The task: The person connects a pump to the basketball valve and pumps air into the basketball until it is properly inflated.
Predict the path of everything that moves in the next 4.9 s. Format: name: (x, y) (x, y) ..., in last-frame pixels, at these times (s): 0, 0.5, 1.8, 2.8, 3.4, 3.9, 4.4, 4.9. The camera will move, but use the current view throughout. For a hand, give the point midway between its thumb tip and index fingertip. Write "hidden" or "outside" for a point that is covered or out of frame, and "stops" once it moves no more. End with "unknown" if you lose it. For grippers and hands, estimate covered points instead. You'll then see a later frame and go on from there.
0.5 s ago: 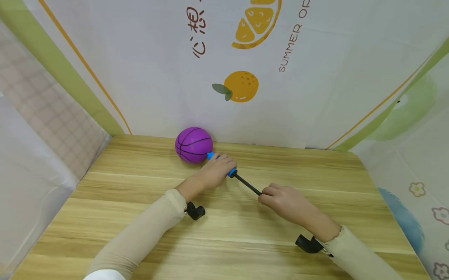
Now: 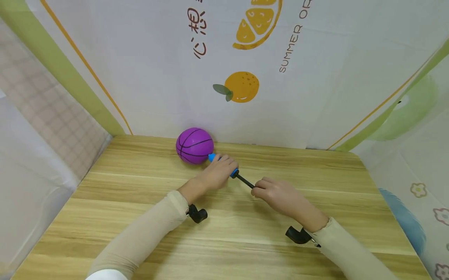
right hand: (253, 196) (238, 185) (252, 192) (247, 191) (255, 194) (240, 185) (243, 188) (258, 197)

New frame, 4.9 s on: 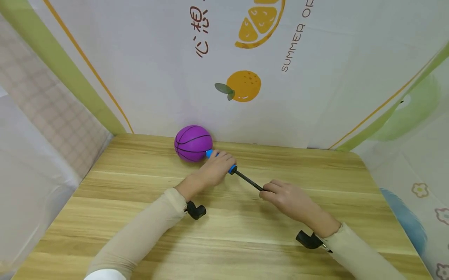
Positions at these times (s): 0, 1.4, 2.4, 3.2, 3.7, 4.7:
right hand: (259, 196) (249, 191) (244, 188) (252, 195) (254, 195) (245, 190)

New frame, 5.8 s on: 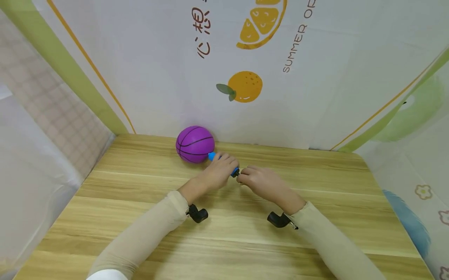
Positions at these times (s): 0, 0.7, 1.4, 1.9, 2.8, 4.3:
blue hand pump with black plunger: (227, 166) (225, 163) (228, 165) (229, 166) (236, 168) (239, 162)
left hand: (227, 171) (224, 165) (227, 171) (229, 172) (227, 156) (209, 157)
right hand: (238, 183) (256, 195) (249, 187) (242, 182) (250, 179) (236, 163)

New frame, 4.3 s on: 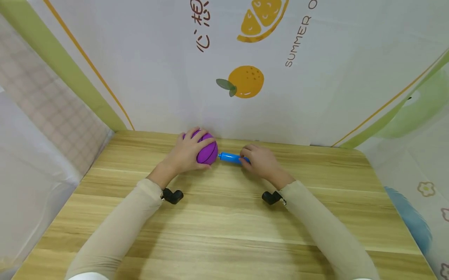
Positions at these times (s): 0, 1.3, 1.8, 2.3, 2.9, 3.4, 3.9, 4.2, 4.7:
right hand: (236, 160) (217, 159) (217, 160) (217, 160) (222, 162) stops

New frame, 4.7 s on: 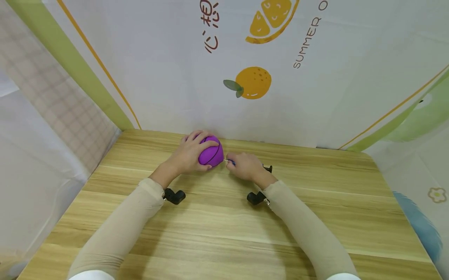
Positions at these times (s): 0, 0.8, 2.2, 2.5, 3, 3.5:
blue hand pump with black plunger: (249, 165) (292, 169) (286, 165) stops
left hand: (211, 156) (210, 153) (213, 152) (212, 153) (211, 155) (219, 151)
right hand: (228, 165) (270, 165) stops

